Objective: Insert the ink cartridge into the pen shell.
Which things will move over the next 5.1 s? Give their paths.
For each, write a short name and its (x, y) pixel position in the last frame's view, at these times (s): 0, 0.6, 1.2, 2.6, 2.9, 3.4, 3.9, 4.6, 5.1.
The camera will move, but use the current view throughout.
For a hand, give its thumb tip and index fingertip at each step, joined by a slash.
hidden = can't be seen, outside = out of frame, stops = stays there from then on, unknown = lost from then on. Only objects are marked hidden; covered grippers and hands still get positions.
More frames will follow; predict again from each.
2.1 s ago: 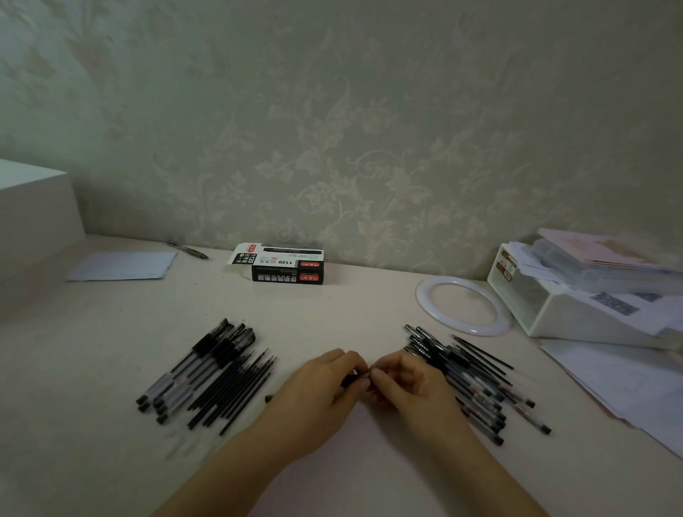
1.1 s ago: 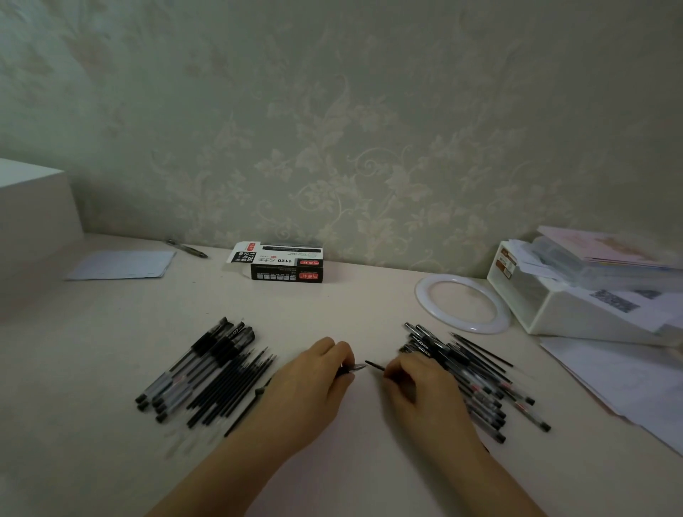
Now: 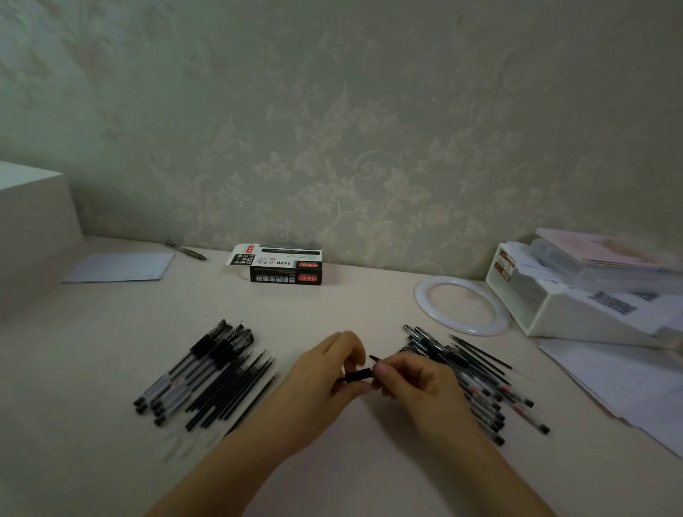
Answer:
clear gel pen with black grip: (352, 376) (348, 375) (348, 374) (350, 363) (351, 364) (364, 366) (363, 364) (328, 358) (278, 354)
small silver pen tip cone: (375, 372) (372, 373) (373, 373) hidden hidden hidden (383, 388) stops
thin ink cartridge: hidden hidden hidden (367, 360) (367, 359) (386, 352) (405, 344) (469, 341) (472, 352)
left hand: (375, 381)/(364, 368) (369, 374)/(366, 376) (368, 375)/(364, 378) (357, 362)/(374, 355) (356, 363)/(375, 353) (365, 368)/(390, 348) (362, 364)/(389, 345) (343, 356)/(349, 343) (280, 347)/(273, 359)
right hand: (375, 368)/(368, 376) (372, 370)/(371, 364) (373, 370)/(376, 381) (378, 388)/(383, 390) (380, 386)/(376, 378) (378, 361)/(370, 356) (427, 335)/(414, 335) (475, 349)/(468, 345) (477, 358)/(475, 362)

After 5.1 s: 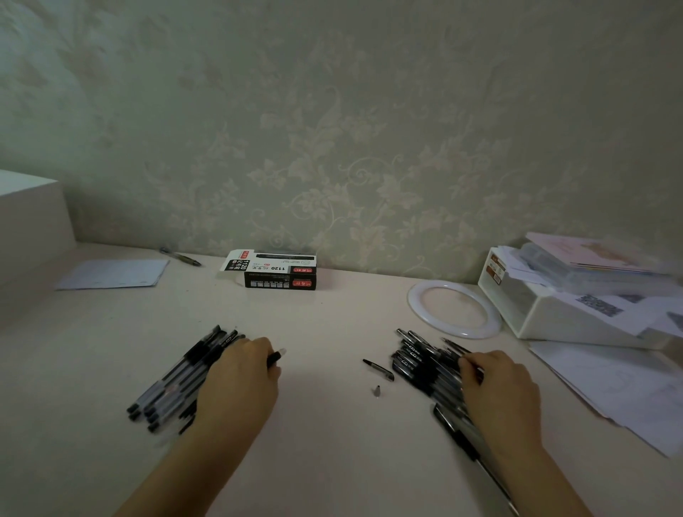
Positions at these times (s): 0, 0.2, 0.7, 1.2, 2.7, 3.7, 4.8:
clear gel pen with black grip: (272, 359) (262, 367) (296, 363) (335, 365) (331, 384) (337, 389) (344, 386)
small silver pen tip cone: (376, 391) (376, 391) (376, 391) hidden hidden (364, 381) (366, 382)
black ink cartridge: hidden hidden hidden (363, 387) (352, 375) hidden hidden
left hand: (273, 352)/(266, 364) (278, 376)/(255, 375) (303, 364)/(292, 378) (354, 356)/(359, 362) (350, 379)/(350, 380) (360, 387)/(366, 384) (360, 389)/(367, 383)
right hand: (468, 361)/(466, 365) (456, 356)/(455, 354) (403, 356)/(399, 354) (352, 386)/(352, 397) (378, 384)/(374, 385) (368, 384)/(364, 376) (366, 376)/(370, 390)

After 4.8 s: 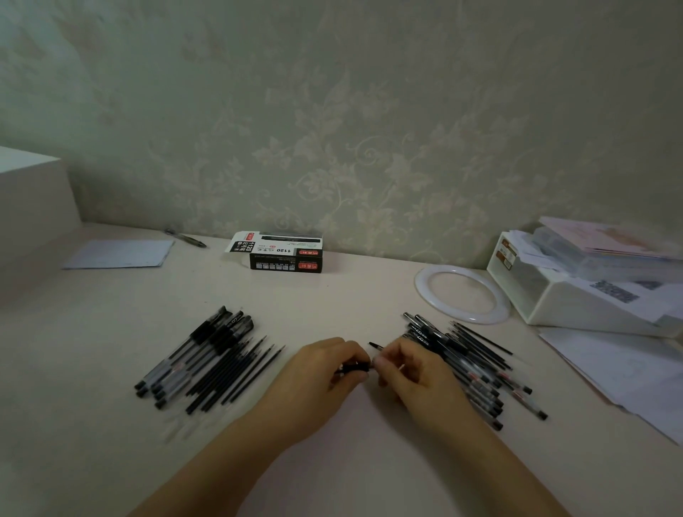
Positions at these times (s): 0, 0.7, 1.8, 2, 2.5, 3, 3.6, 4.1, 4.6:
clear gel pen with black grip: (350, 368) (346, 363) (341, 365) (342, 365) (340, 353) hidden hidden hidden hidden
pen cap with black clip: (377, 346) (377, 346) (373, 368) (372, 371) (370, 353) hidden hidden hidden hidden
clear gel pen with black grip: hidden hidden hidden hidden hidden hidden hidden (421, 355) (413, 340)
pen cap with black clip: hidden hidden hidden hidden hidden hidden hidden (443, 301) (459, 322)
left hand: (367, 371)/(374, 365) (365, 364)/(370, 359) (359, 368)/(361, 365) (360, 369)/(363, 367) (355, 355)/(357, 350) (188, 320)/(194, 317) (216, 321)/(206, 317) (239, 313)/(221, 295) (397, 424)/(396, 399)
right hand: (372, 358)/(376, 372) (376, 349)/(372, 361) (375, 368)/(366, 369) (375, 371)/(367, 371) (373, 359)/(368, 345) (411, 355)/(404, 349) (411, 356)/(415, 360) (438, 317)/(427, 325) (446, 323)/(435, 329)

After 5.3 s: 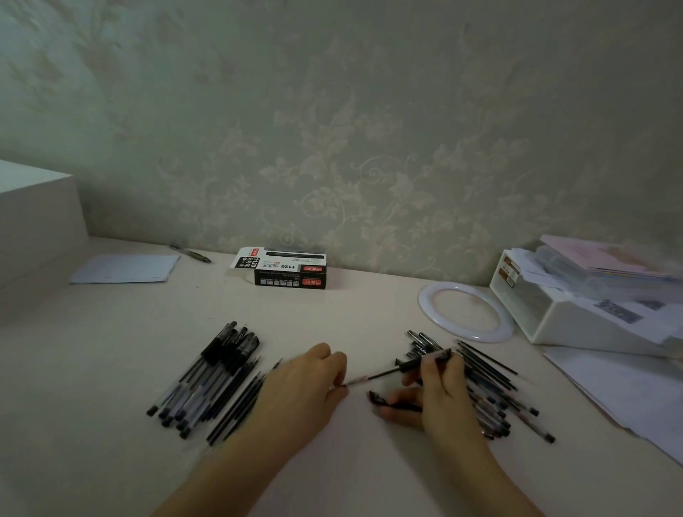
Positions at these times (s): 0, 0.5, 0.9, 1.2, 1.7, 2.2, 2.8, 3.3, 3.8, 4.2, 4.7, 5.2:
clear gel pen with black grip: (397, 369) (396, 363) (368, 372) (362, 379) (347, 361) (351, 373) (370, 382) (363, 380) (367, 377) (361, 381) (354, 376) (367, 373)
pen cap with black clip: (441, 356) (447, 348) (394, 364) (401, 368) (397, 359) (387, 390) stops
small silver pen tip cone: hidden hidden hidden hidden (363, 353) (371, 369) (377, 373) (381, 376) (381, 376) (380, 376) (372, 401) (379, 398)
thin ink cartridge: hidden hidden hidden hidden hidden hidden hidden hidden hidden hidden (372, 368) (390, 360)
left hand: (351, 379)/(341, 372) (334, 357)/(328, 347) (375, 372)/(377, 369) (380, 379)/(368, 385) (355, 361)/(347, 365) (358, 373)/(358, 367) (372, 380)/(376, 389) (374, 382)/(367, 382) (372, 376)/(373, 382) (378, 385)/(380, 374) (363, 376)/(378, 364) (375, 376)/(393, 359)
right hand: (424, 352)/(421, 361) (428, 347)/(421, 351) (377, 370)/(375, 376) (380, 368)/(380, 381) (394, 367)/(402, 368) (381, 377)/(382, 373) (379, 372)/(378, 385) (379, 370)/(381, 376) (380, 373)/(379, 372) (385, 368)/(384, 372) (368, 401)/(374, 401) (384, 364)/(370, 372)

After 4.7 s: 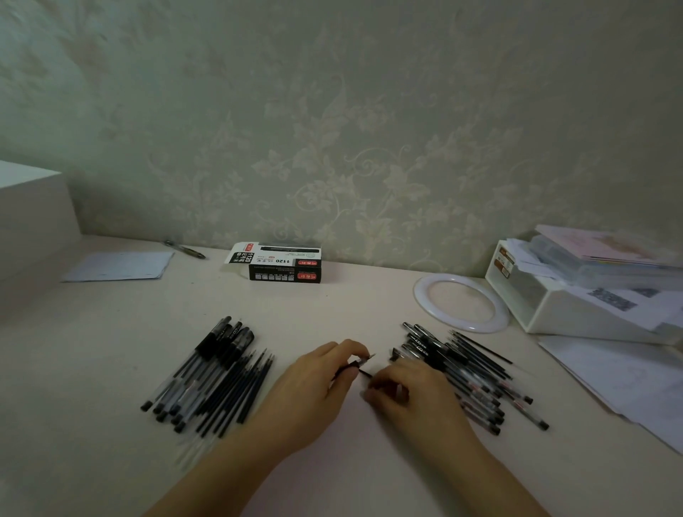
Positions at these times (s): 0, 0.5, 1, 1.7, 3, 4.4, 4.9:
clear gel pen with black grip: (348, 368) (361, 365) (360, 364) (287, 343) (308, 334) (355, 371) (357, 375)
thin ink cartridge: (366, 359) (384, 352) (402, 344) (476, 345) hidden hidden hidden
black ink cartridge: hidden hidden hidden hidden (323, 319) (425, 347) (414, 349)
left hand: (357, 367)/(372, 355) (368, 368)/(386, 350) (367, 367)/(389, 346) (294, 344)/(290, 340) (316, 332)/(309, 336) (369, 371)/(377, 363) (373, 374)/(382, 363)
right hand: (362, 392)/(368, 392) (377, 355)/(364, 363) (401, 345)/(391, 342) (492, 355)/(484, 353) (386, 363)/(382, 358) (418, 340)/(398, 352) (398, 347)/(383, 365)

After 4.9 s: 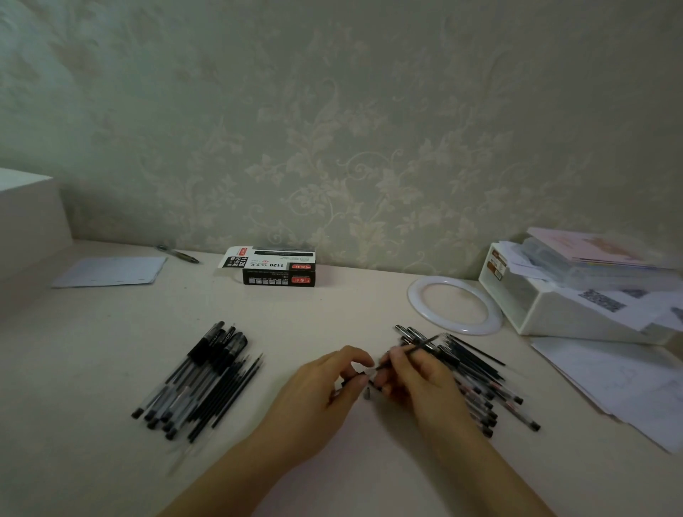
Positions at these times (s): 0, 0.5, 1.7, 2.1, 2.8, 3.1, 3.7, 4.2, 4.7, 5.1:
clear gel pen with black grip: (350, 379) (347, 372) (339, 372) (346, 378) (344, 377) (346, 378) (349, 378) (349, 377) (335, 361) (326, 366)
pen cap with black clip: (375, 387) (375, 387) (375, 387) (375, 387) hidden hidden hidden hidden (364, 380) (374, 373)
small silver pen tip cone: (366, 394) (366, 394) hidden (370, 368) (364, 376) (365, 377) (369, 377) (369, 373) (360, 357) (350, 364)
black ink cartridge: (407, 352) (392, 344) (360, 360) hidden hidden hidden hidden hidden hidden hidden
left hand: (366, 378)/(375, 367) (360, 368)/(368, 349) (356, 368)/(361, 362) (364, 378)/(368, 369) (362, 382)/(358, 373) (363, 382)/(361, 374) (366, 383)/(364, 373) (367, 379)/(368, 375) (347, 364)/(351, 357) (338, 364)/(343, 358)
right hand: (391, 351)/(376, 368) (374, 363)/(376, 362) (381, 367)/(377, 366) (375, 371)/(369, 365) (369, 373)/(370, 378) (367, 375)/(368, 380) (372, 365)/(373, 389) (368, 367)/(367, 385) (370, 373)/(373, 374) (380, 376)/(378, 374)

